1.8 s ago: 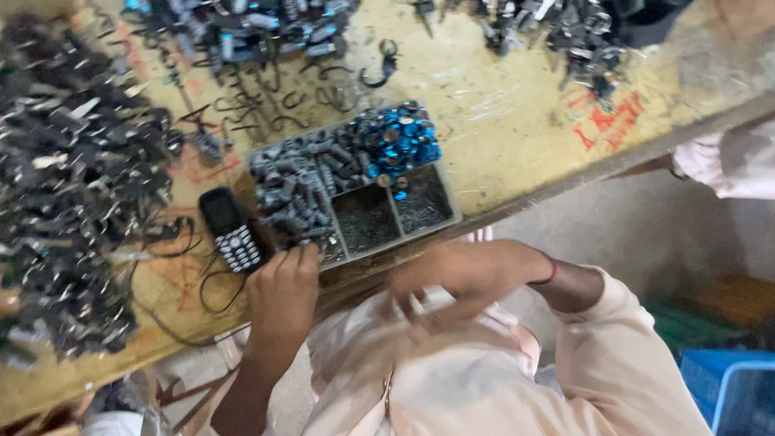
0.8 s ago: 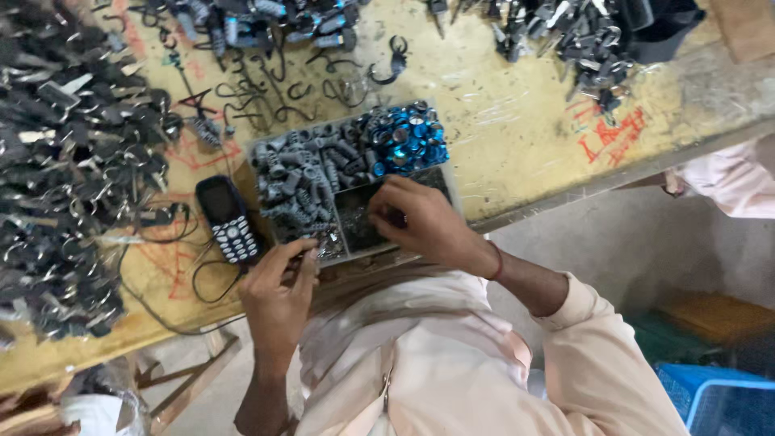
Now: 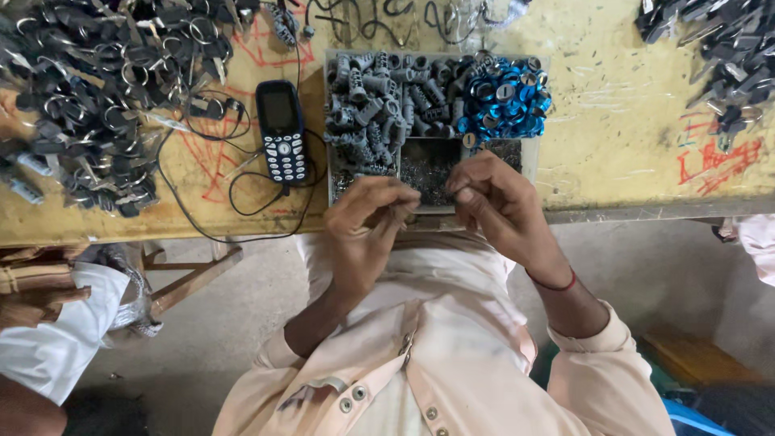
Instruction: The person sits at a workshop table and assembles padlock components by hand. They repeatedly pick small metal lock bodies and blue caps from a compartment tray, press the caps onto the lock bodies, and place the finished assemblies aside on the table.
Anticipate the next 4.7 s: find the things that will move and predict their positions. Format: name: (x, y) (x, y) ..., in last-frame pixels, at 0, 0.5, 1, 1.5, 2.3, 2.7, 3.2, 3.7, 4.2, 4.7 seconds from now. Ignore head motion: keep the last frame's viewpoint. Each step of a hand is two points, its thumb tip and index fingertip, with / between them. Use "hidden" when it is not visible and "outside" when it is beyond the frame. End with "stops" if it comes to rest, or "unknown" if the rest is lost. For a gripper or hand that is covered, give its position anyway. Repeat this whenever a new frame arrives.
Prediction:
grey lock cylinder: hidden hidden hidden hidden hidden hidden hidden (421, 139) (452, 212) (447, 215)
left hand: (408, 202)/(410, 193) (430, 212)/(437, 198) (435, 225)/(438, 218) (427, 211)/(431, 205) (435, 214)/(442, 205) (436, 216)/(440, 207) (434, 242)/(440, 234) (422, 230)/(427, 225) (415, 241)/(419, 235) (435, 217)/(433, 216)
right hand: (463, 193)/(459, 188) (455, 209)/(451, 206) (454, 216)/(477, 187) (495, 186)/(505, 175) (452, 219)/(454, 211) (452, 220)/(454, 213) (448, 243)/(452, 232) (421, 152)/(430, 130) (449, 223)/(441, 195) (463, 209)/(449, 196)

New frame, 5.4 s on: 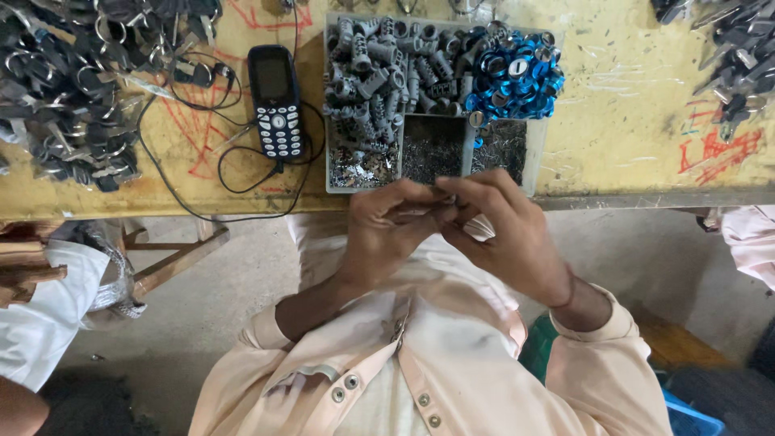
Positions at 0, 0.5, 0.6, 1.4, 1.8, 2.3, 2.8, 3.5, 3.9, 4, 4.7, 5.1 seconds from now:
grey lock cylinder: (451, 201) (441, 203) (443, 201) (440, 206) (434, 217) (428, 201) (423, 202) (424, 213) (619, 124) (630, 98) (587, 110) (587, 110)
blue lock cap: hidden (548, 84) (551, 111) (446, 207) (441, 220) (435, 205) (428, 204) (429, 214) (618, 137) (615, 136) (588, 122) (588, 122)
black-headed keys on a ring: hidden hidden hidden hidden (698, 13) (698, 13) (719, 88) (664, 128) (633, 151) (630, 151) (597, 144) (597, 144)
left hand: (450, 214)/(448, 199) (439, 210)/(437, 197) (439, 208)/(435, 197) (432, 227)/(448, 209) (446, 228)/(452, 206) (439, 211)/(446, 193) (441, 209)/(447, 192) (416, 216)/(434, 197) (416, 210)/(406, 172) (384, 186)/(382, 170) (334, 171)/(328, 163) (347, 178)/(337, 175)
right hand: (448, 226)/(448, 184) (540, 87)/(545, 84) (540, 115)/(544, 108) (464, 208)/(461, 188) (492, 218)/(486, 187) (673, 118)/(683, 92) (704, 82)/(703, 76) (480, 233)/(466, 191) (581, 154)/(614, 124) (603, 142)/(664, 104) (407, 176)/(406, 153) (416, 178)/(416, 161)

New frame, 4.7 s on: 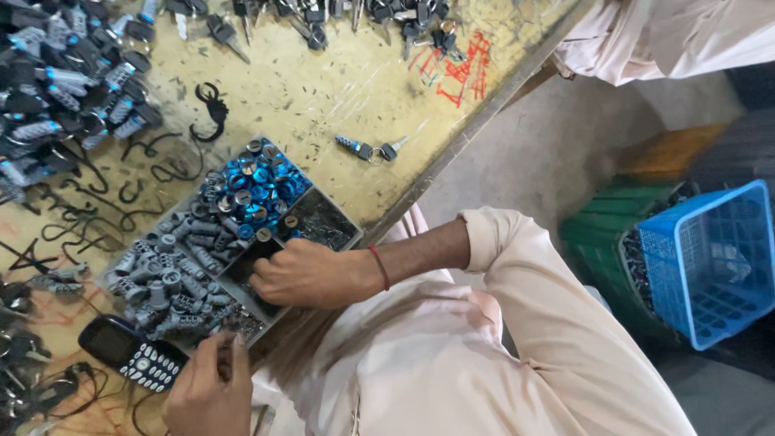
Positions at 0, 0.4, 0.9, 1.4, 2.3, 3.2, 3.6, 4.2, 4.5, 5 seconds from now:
left hand: (236, 338)/(226, 338) (243, 340)/(231, 347) (235, 346)/(224, 345) (239, 338)/(225, 337) (270, 310)/(258, 301) (291, 311)/(285, 305) (292, 301)/(297, 295) (297, 297)/(295, 292) (298, 297)/(297, 292) (307, 299)/(310, 292)
right hand: (286, 292)/(269, 279) (296, 286)/(282, 276) (296, 284)/(287, 274) (280, 290)/(275, 274) (283, 316)/(281, 302) (307, 312)/(289, 297) (292, 293)/(279, 277) (340, 234)/(337, 224) (335, 230)/(331, 225) (326, 298)/(331, 289)

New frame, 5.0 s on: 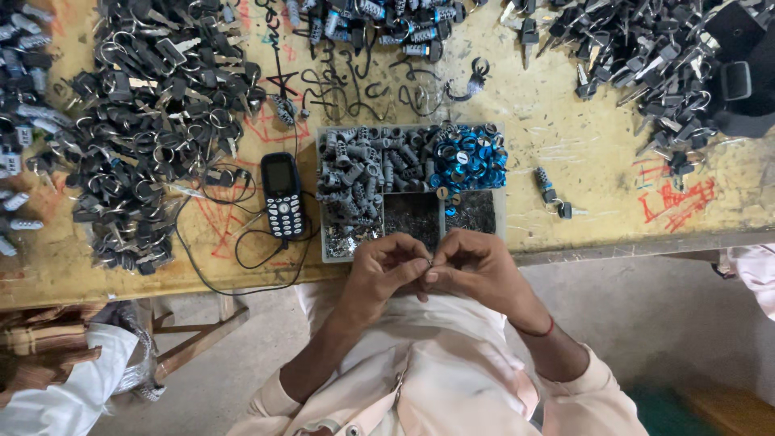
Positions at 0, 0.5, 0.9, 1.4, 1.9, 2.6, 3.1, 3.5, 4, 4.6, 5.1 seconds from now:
grey lock cylinder: hidden hidden hidden hidden (392, 145) (414, 255) (422, 268) (427, 263) (433, 260) (426, 287) (428, 273)
blue lock cap: hidden hidden hidden hidden hidden hidden hidden (489, 168) (439, 261) (437, 268) (435, 275)
left hand: (421, 262)/(424, 259) (421, 275)/(424, 269) (421, 287)/(428, 285) (407, 267)/(412, 266) (412, 262)/(418, 259) (409, 261)/(406, 261) (420, 278)/(419, 263) (422, 271)/(422, 262) (419, 279)/(428, 262) (429, 295)/(435, 271) (439, 281)/(438, 263)
right hand: (436, 274)/(445, 271) (432, 282)/(437, 278) (429, 298)/(435, 282) (392, 151)/(388, 130) (396, 148)/(391, 131) (447, 261)/(417, 244) (444, 243)/(444, 229) (480, 169)/(481, 163) (455, 259)/(448, 251) (430, 289)/(438, 269) (567, 219)/(573, 200)

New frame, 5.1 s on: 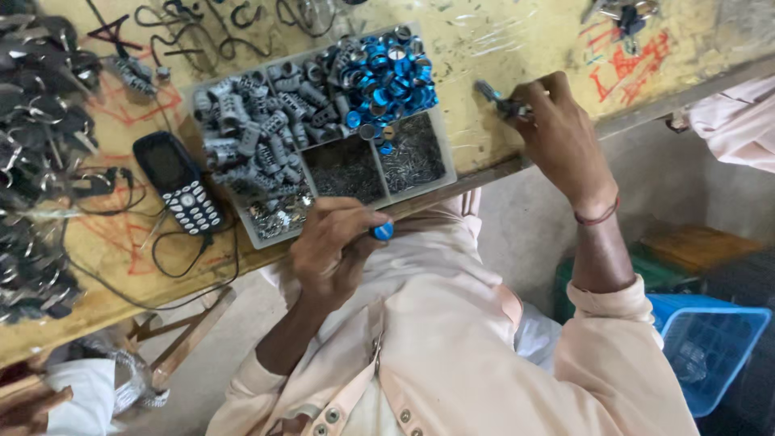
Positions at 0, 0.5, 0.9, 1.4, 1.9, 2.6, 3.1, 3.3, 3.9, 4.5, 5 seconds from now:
grey lock cylinder: (486, 91) (441, 157) (394, 173) (324, 19) hidden hidden hidden hidden hidden hidden hidden
blue lock cap: (495, 98) (434, 146) (395, 179) hidden hidden hidden hidden hidden hidden hidden hidden
black-headed keys on a ring: (513, 110) (439, 185) (387, 215) (340, 43) hidden hidden hidden hidden hidden hidden hidden
grey lock cylinder: (374, 230) (385, 216) (375, 222) outside hidden hidden hidden hidden hidden hidden hidden
blue lock cap: (383, 230) (392, 216) (381, 221) hidden hidden hidden hidden hidden hidden hidden hidden
left hand: (389, 234)/(381, 217) (385, 223)/(385, 201) (389, 232)/(379, 211) (352, 263)/(354, 256) (292, 221)/(289, 220) (291, 220)/(289, 209) (331, 216)/(326, 208) (335, 218)/(330, 206) (339, 228)/(335, 215) (326, 233)/(321, 223) (319, 222)/(319, 214)
right hand: (517, 121)/(520, 97) (421, 199)/(458, 180) (389, 249)/(395, 211) (389, 212)/(390, 92) (369, 193)/(364, 181) (352, 186)/(347, 169) (346, 208)/(344, 201) (348, 211)/(341, 207) (354, 221)/(353, 218) (345, 225)/(338, 199) (421, 170)/(420, 158)

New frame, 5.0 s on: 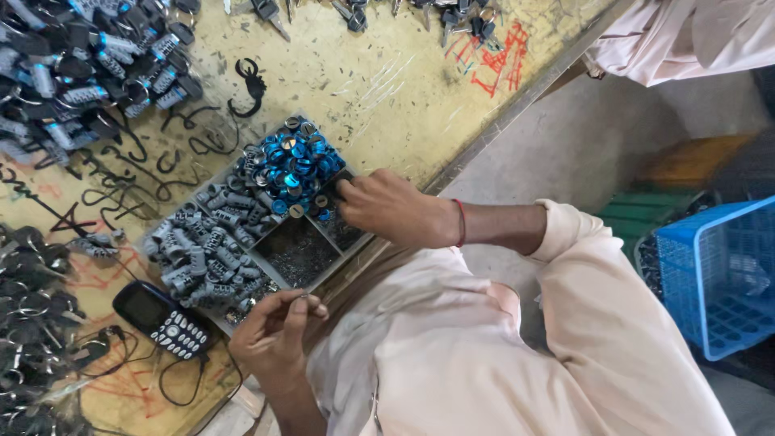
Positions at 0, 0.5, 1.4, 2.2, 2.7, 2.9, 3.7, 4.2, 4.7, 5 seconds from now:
grey lock cylinder: hidden hidden hidden hidden (242, 167) (243, 186) (321, 274) (321, 276) (320, 278) (323, 284)
blue lock cap: hidden hidden hidden hidden hidden (194, 164) (194, 164) (194, 164) (253, 149) (280, 142)
left hand: (298, 300)/(296, 293) (307, 293)/(303, 287) (320, 294)/(316, 284) (325, 290)/(327, 285) (328, 290)/(327, 286) (325, 290)/(327, 283) (323, 288)/(325, 285) (333, 291)/(316, 274) (324, 286)/(312, 280) (326, 289)/(317, 283)
right hand: (366, 219)/(359, 210) (337, 234)/(334, 223) (347, 280)/(338, 266) (266, 149)/(270, 133) (247, 165)/(244, 158) (263, 186)/(250, 180) (355, 257)/(309, 272) (330, 290)/(296, 270) (255, 114)/(253, 106) (307, 133)/(275, 119)

